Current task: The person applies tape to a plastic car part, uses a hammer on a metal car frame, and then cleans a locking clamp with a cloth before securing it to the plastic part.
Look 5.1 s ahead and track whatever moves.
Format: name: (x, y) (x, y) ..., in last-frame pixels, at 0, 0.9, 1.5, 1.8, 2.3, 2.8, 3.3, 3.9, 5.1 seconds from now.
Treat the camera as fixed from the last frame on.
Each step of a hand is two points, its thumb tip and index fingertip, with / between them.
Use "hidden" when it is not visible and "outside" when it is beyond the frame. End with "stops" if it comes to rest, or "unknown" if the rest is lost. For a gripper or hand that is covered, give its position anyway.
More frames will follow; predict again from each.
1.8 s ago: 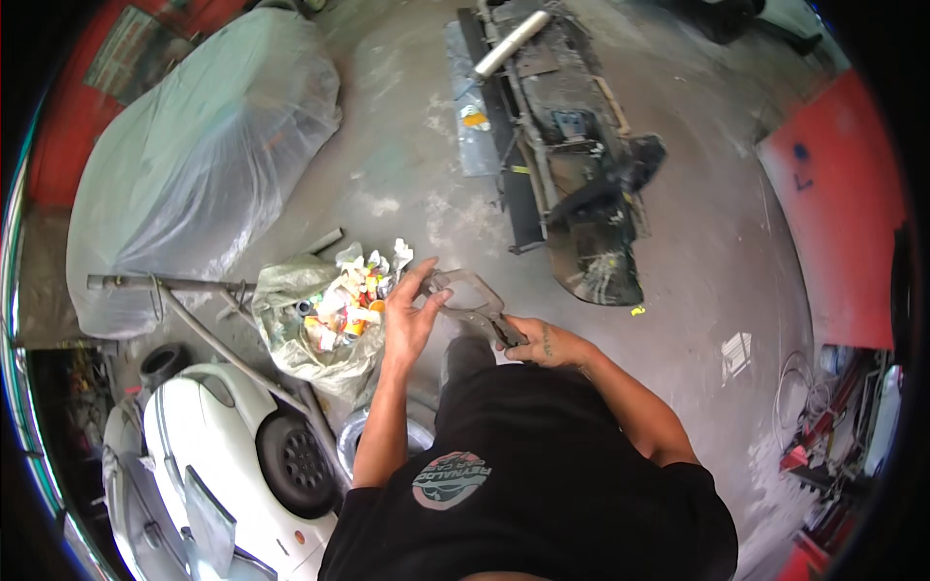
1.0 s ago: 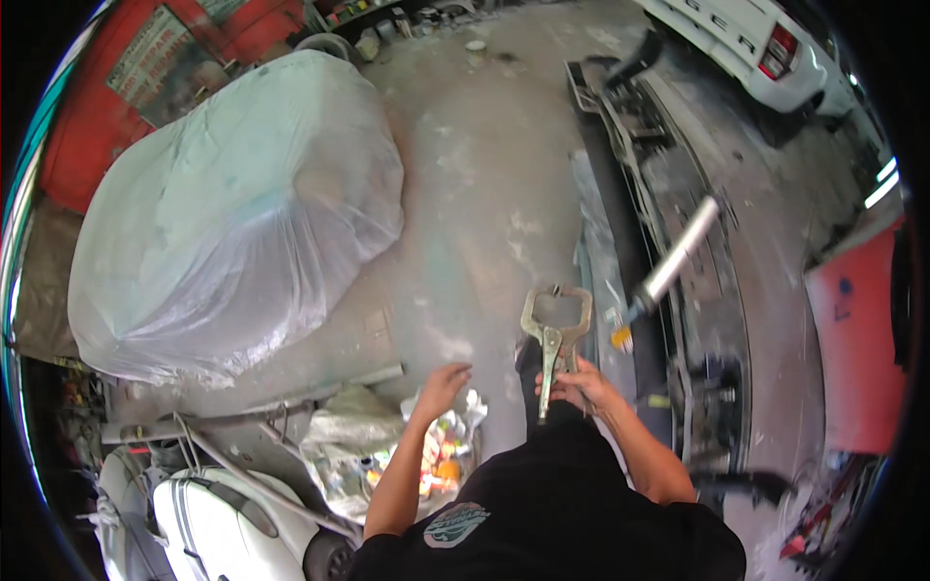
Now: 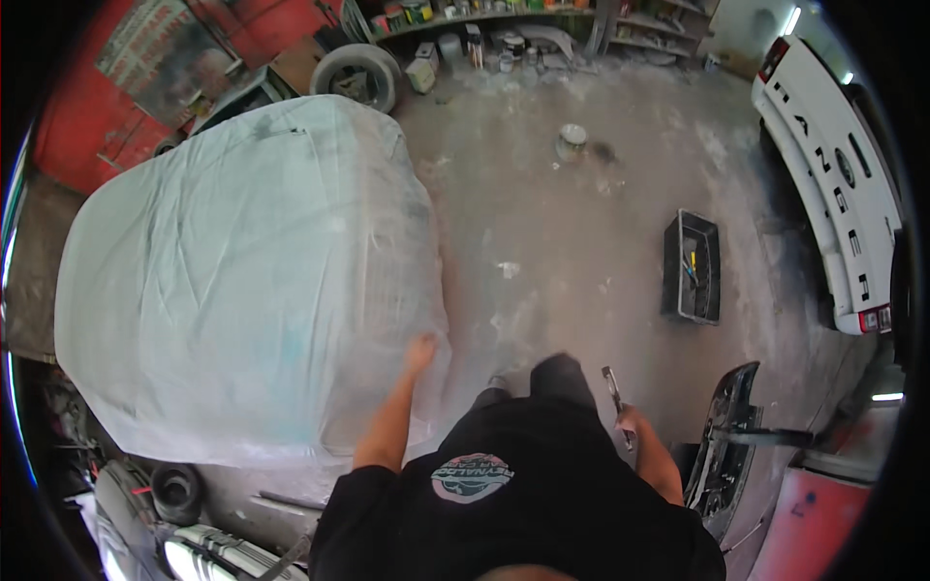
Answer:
metal locking C-clamp pliers: (616, 398) (593, 104) (561, 115) (553, 86) (534, 32) (569, 58) (638, 78) (716, 113) (763, 105)
white cloth: outside outside outside outside (519, 15) (553, 37) (618, 61) (683, 84) (748, 89)
left hand: (444, 335)/(443, 331) (430, 62)/(429, 63) outside outside (520, 21)/(524, 27) (552, 47)/(556, 48) (617, 77)/(619, 81) (689, 96)/(694, 102) (738, 92)/(742, 93)
right hand: (616, 427)/(617, 419) (593, 122)/(595, 106) (548, 116)/(559, 122) (536, 88)/(542, 92) (514, 33)/(522, 39) (548, 54)/(552, 59) (619, 71)/(622, 75) (697, 103)/(702, 108) (754, 101)/(756, 105)

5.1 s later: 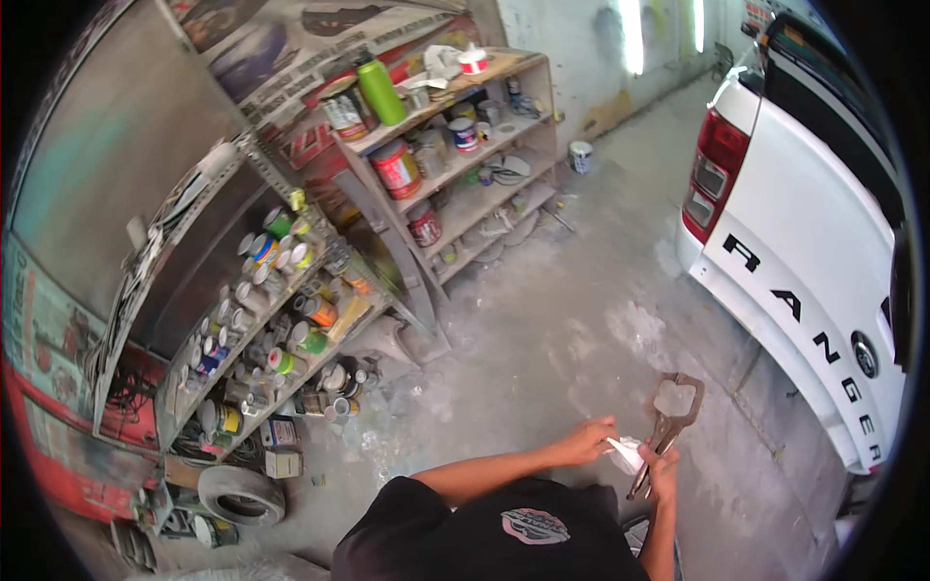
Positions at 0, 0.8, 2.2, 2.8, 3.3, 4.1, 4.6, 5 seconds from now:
metal locking C-clamp pliers: (667, 426) (672, 339) (559, 128) (573, 139) (598, 199) (734, 419) (797, 502) (807, 545)
white cloth: (626, 453) (650, 374) (518, 148) (553, 154) (566, 198) (729, 375) (799, 466) (812, 517)
left hand: (607, 446)/(616, 439) (654, 355)/(655, 351) (519, 151)/(513, 149) (551, 153)/(552, 156) (561, 190)/(564, 195) (721, 361)/(732, 368) (801, 463)/(799, 468) (816, 523)/(815, 524)
right hand: (646, 443)/(651, 438) (662, 366)/(664, 358) (554, 137)/(555, 142) (562, 149)/(560, 149) (579, 199)/(581, 204) (718, 398)/(718, 399) (795, 478)/(793, 489) (809, 530)/(804, 535)

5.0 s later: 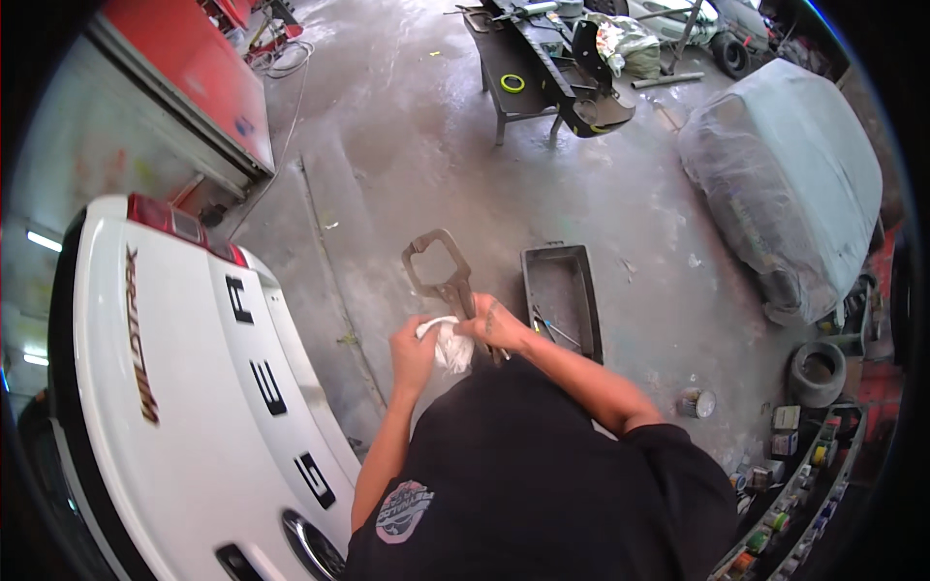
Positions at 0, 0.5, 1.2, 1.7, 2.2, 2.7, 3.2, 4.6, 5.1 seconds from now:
metal locking C-clamp pliers: (456, 288) (475, 132) (490, 64) (523, 71) (540, 66) (537, 61) (547, 66) (560, 66) (556, 61)
white cloth: (449, 343) (452, 176) (464, 76) (501, 62) (521, 47) (517, 51) (526, 61) hidden hidden
left hand: (439, 321)/(434, 316) (442, 167)/(440, 167) (467, 77)/(471, 77) (499, 51)/(507, 56) (521, 41)/(528, 45) (521, 45)/(526, 50) (530, 56)/(535, 62) (550, 86)/(554, 86) (547, 89)/(553, 89)
right hand: (460, 324)/(462, 314) (471, 156)/(474, 152) (479, 74)/(481, 73) (522, 84)/(529, 85) (537, 80)/(535, 88) (526, 68)/(530, 76) (543, 64)/(536, 71) (564, 63)/(552, 73) (554, 59)/(549, 68)

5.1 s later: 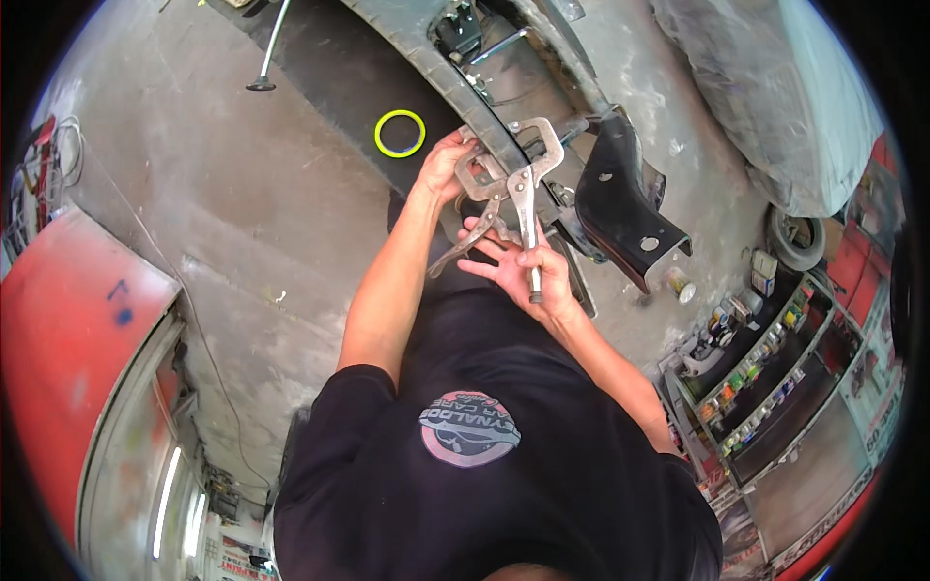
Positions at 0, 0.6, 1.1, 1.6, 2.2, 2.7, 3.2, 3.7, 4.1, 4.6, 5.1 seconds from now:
metal locking C-clamp pliers: (516, 186) (531, 182) (530, 183) (528, 183) (535, 183) (536, 183) (542, 184) (544, 222) (549, 216) (533, 189) (543, 212)
left hand: (476, 138)/(486, 125) (493, 142)/(504, 129) (495, 140)/(505, 133) (493, 133)/(508, 137) (496, 132)/(512, 129) (490, 137)/(503, 127) (478, 135)/(488, 122) (471, 140)/(490, 150) (473, 144)/(490, 143) (463, 154)/(471, 142) (487, 146)/(501, 145)
right hand: (527, 255)/(499, 195) (576, 246)/(527, 191) (578, 247)/(524, 204) (568, 244)/(521, 201) (573, 242)/(530, 206) (585, 229)/(536, 212) (593, 224)/(541, 215) (554, 231)/(527, 202) (563, 244)/(530, 204) (571, 249)/(538, 211) (562, 262)/(530, 213)

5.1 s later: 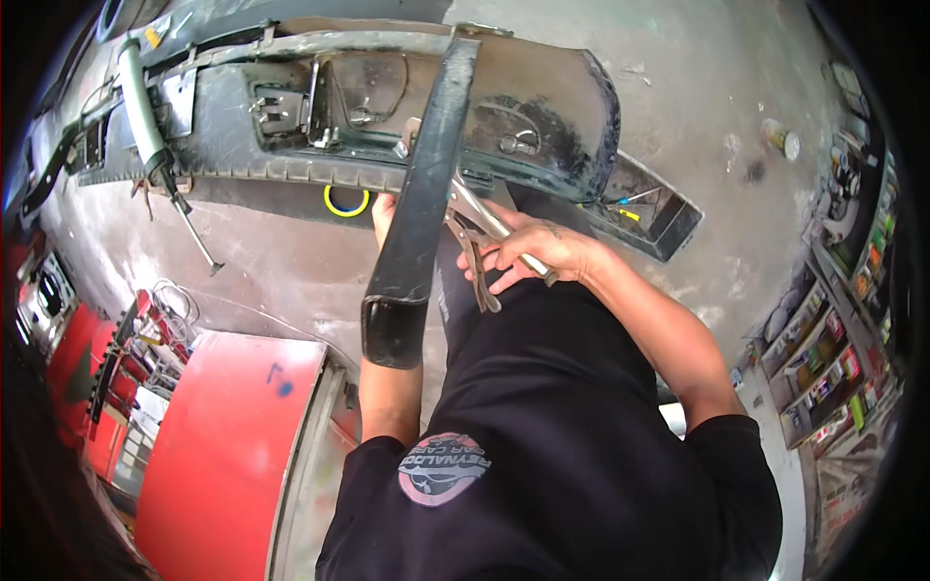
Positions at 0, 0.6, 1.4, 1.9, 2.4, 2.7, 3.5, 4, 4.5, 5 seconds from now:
metal locking C-clamp pliers: (462, 208) (492, 208) (504, 207) (513, 205) (506, 202) (504, 205) (497, 205) (502, 201) stops
left hand: (402, 163)/(419, 147) (417, 187)/(432, 168) (424, 179)/(437, 160) (450, 180)/(453, 161) (444, 169)/(438, 147) (455, 159)/(455, 141) (432, 168)/(437, 152) (491, 223)/(534, 209) (518, 206)/(546, 198) (522, 200)/(547, 184)
right hand: (501, 256)/(464, 208) (541, 272)/(500, 223) (554, 257)/(511, 220) (562, 247)/(519, 218) (551, 231)/(520, 212) (556, 235)/(526, 214) (547, 240)/(511, 220) (540, 211)/(511, 210) (543, 211)/(537, 185) (608, 236)/(606, 239)

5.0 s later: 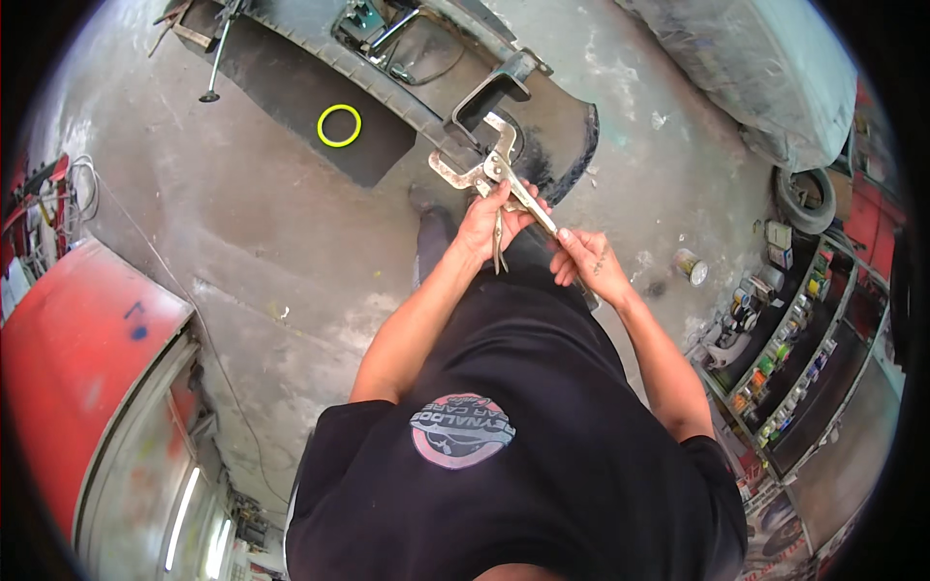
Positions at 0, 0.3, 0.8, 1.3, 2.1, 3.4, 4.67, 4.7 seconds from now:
metal locking C-clamp pliers: (491, 171) (495, 170) (494, 169) (494, 169) (491, 173) (484, 175) (550, 172) (550, 172)
left hand: (505, 177)/(525, 177) (508, 177)/(529, 177) (516, 179)/(529, 177) (523, 179)/(530, 180) (521, 177)/(529, 183) (516, 171)/(518, 186) (452, 118)/(462, 115) (449, 116)/(458, 113)
right hand: (563, 225)/(553, 237) (561, 237)/(561, 255) (555, 239)/(561, 253) (554, 240)/(563, 261) (555, 240)/(564, 257) (551, 249)/(568, 253) (574, 44)/(566, 45) (573, 45)/(565, 45)

